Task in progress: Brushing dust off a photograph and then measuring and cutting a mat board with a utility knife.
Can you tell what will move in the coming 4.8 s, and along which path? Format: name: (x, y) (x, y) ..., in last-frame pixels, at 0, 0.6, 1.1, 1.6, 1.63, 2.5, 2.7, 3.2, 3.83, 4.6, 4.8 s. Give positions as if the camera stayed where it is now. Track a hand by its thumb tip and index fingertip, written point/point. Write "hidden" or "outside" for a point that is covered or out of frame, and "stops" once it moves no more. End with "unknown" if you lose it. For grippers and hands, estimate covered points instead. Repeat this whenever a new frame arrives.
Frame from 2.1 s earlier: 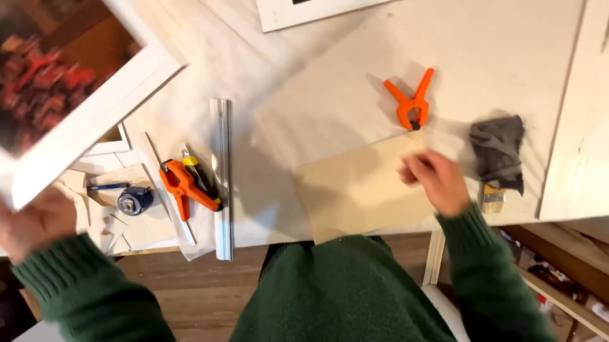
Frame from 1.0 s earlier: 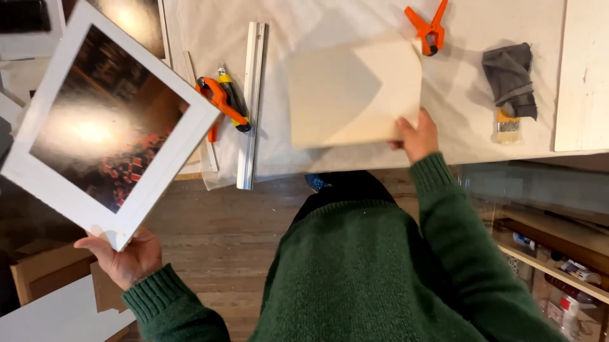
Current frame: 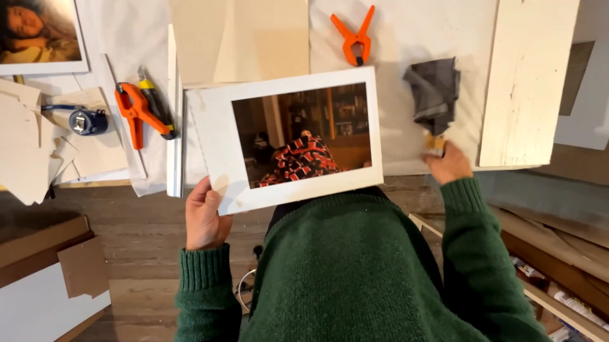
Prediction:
white-bordered photograph of a figure in red and black: (288, 139) (315, 134) (335, 144) (343, 136) (343, 135) (348, 102) (358, 104) (363, 110) (358, 104) (358, 99) (367, 101)
flat brush with wooden handle: (435, 143) (496, 154) (577, 47) outside outside hidden (378, 30) outside (462, 59) outside outside
left hand: (212, 190)/(221, 173) (239, 178)/(244, 163) (230, 160)/(243, 147) (209, 176)/(265, 139) (236, 188)/(278, 152) (338, 171)/(346, 160) (341, 171)/(348, 154) (339, 181)/(347, 169) (336, 178)/(343, 163) (338, 179)/(346, 165) (338, 179)/(346, 167)
right hand: (427, 156)/(445, 155) (478, 185)/(468, 173) (491, 97)/(474, 113) (390, 78)/(362, 82) (390, 79)/(363, 82) (378, 67)/(364, 53) (336, 113)/(324, 96) (429, 7)/(433, 14) (383, 129)/(370, 113) (425, 118)/(416, 98) (509, 25)/(502, 17)

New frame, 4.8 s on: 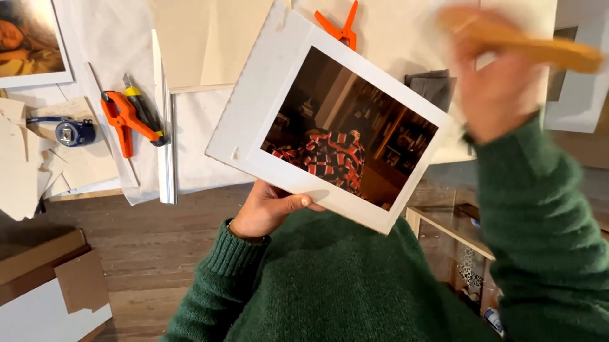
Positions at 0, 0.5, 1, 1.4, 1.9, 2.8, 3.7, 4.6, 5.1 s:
white-bordered photograph of a figure in red and black: (332, 119) (326, 118) (323, 120) (321, 118) (312, 118) (307, 117) (295, 113) (291, 111) (301, 115)
flat brush with wooden handle: (509, 40) (519, 42) (506, 113) (511, 119) (436, 155) (419, 135) (441, 125) (428, 108) (432, 84)
left hand: (308, 199)/(317, 186) (305, 195)/(312, 182) (301, 191)/(307, 175) (297, 190)/(304, 175) (292, 189)/(299, 174) (288, 191)/(294, 176) (283, 189)/(290, 174) (285, 188)/(292, 174) (293, 195)/(301, 181)
right hand: (457, 44)/(450, 35) (466, 55)/(457, 47) (551, 110)/(464, 123) (557, 116)/(475, 124) (413, 166)/(396, 153) (383, 159)/(374, 149) (399, 126)/(401, 104) (381, 107)/(381, 91) (384, 66)/(380, 50)

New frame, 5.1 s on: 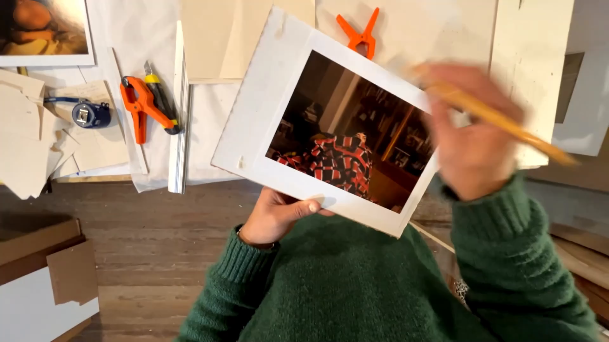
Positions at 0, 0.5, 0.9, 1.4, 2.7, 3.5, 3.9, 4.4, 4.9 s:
white-bordered photograph of a figure in red and black: (331, 123) (355, 125) (356, 130) (337, 122) stops
flat brush with wooden handle: (481, 112) (565, 71) (552, 93) (521, 140) (548, 70) (462, 125) (457, 114) (454, 109) (454, 107)
left hand: (314, 203)/(323, 190) (320, 217)/(329, 201) (325, 217)/(333, 204) (314, 211)/(322, 198) (317, 210)/(326, 198) stops
right hand: (432, 88)/(431, 72) (588, 139)/(571, 128) (574, 131)/(553, 112) (502, 128)/(490, 112) (549, 109)/(546, 96) (424, 117)/(433, 100) (411, 112)/(419, 93) (410, 106)/(413, 90) (406, 110)/(410, 92)

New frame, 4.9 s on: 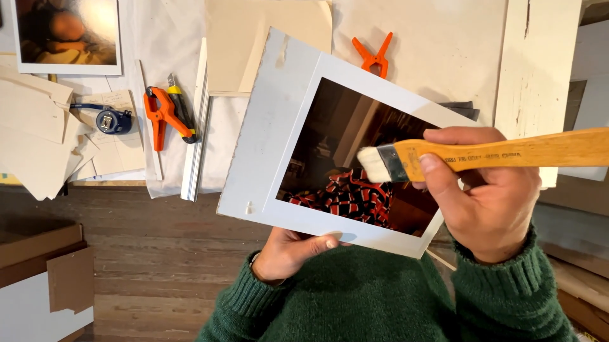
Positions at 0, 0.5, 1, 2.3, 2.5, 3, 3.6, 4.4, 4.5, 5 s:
white-bordered photograph of a figure in red and black: (352, 149) (351, 147) (350, 145) (348, 146) (345, 147) (352, 152) (338, 150) (332, 147) (333, 148) (340, 150)
flat brush with wooden handle: (483, 156) (482, 166) (482, 163) (493, 143) (487, 142) (574, 69) (588, 93) (584, 94) (579, 100) (564, 96)
left hand: (333, 242)/(342, 228) (334, 241)/(343, 227) (335, 240)/(342, 223) (333, 237)/(340, 223) (332, 238)/(339, 224) (329, 238)/(336, 223) (320, 220)/(323, 207) (321, 222)/(326, 210) stops
right hand: (431, 154)/(436, 135) (426, 161)/(436, 138) (421, 162)/(428, 139) (451, 142)/(456, 125) (439, 143)/(444, 125) (587, 105)/(595, 76) outside outside/(605, 137) outside/(607, 125) (533, 111)/(537, 103)

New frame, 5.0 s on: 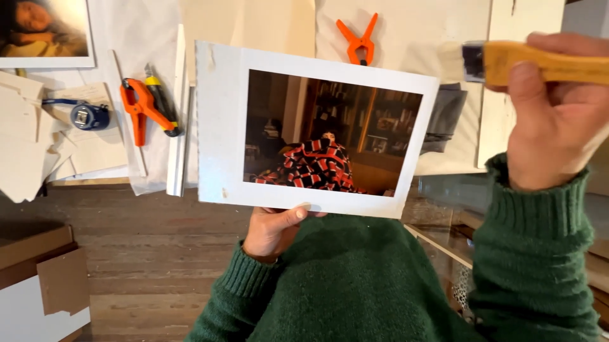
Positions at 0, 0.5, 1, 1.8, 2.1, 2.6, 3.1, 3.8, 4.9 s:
white-bordered photograph of a figure in red and black: (314, 130) (318, 129) (332, 131) (332, 128) (346, 134) (302, 149) (321, 141) (312, 154) (312, 154)
flat brush with wooden handle: (528, 65) (537, 63) (485, 76) (466, 40) (371, 99) (511, 87) (496, 84) (318, 166) (213, 177)
folded gray cloth: (444, 117) (444, 117) (444, 117) (444, 117) (444, 117) (444, 117) (444, 117) (444, 117) (454, 76)
left hand: (302, 210)/(308, 196) (306, 207)/(310, 194) (315, 210)/(321, 197) (315, 213)/(321, 199) (319, 214)/(324, 195) (301, 206)/(305, 194) (322, 187)/(323, 177) (322, 198)/(315, 174) (229, 215)/(239, 234)
right hand: (499, 82)/(503, 74) (522, 65)/(527, 55) (439, 83)/(442, 68) (396, 58)/(393, 45) (323, 123)/(316, 119) (498, 81)/(489, 72) (494, 76)/(482, 75) (326, 180)/(314, 174) (453, 73)/(462, 69)

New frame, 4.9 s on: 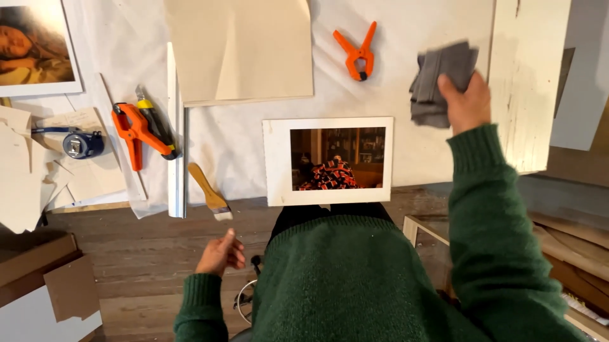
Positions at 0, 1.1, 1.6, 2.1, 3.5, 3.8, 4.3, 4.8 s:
white-bordered photograph of a figure in red and black: (328, 161) (328, 161) (328, 161) (328, 161) (328, 161) (294, 166) (301, 155) (304, 152)
beige paper sheets: (243, 46) (243, 46) (243, 46) (192, 48) (78, 82) (90, 93) (97, 83) (99, 70)
folded gray cloth: (442, 84) (108, 49) (72, 14) stops
orange spring clamp: (358, 53) (358, 53) (314, 57) (333, 33) stops
left hand: (229, 229)/(240, 247) (228, 220)/(232, 227) (152, 121)/(138, 101) (165, 121)/(160, 103) (142, 148)/(138, 144) (145, 150)/(145, 147) (154, 142)/(153, 141) (161, 134)/(160, 134)
right hand: (442, 78)/(452, 73) (150, 52)/(162, 42) (310, 92)/(305, 77) (260, 61)/(278, 54) (368, 204)/(367, 198) (357, 218)/(355, 204) (359, 207)/(356, 196) (368, 200)/(360, 189)

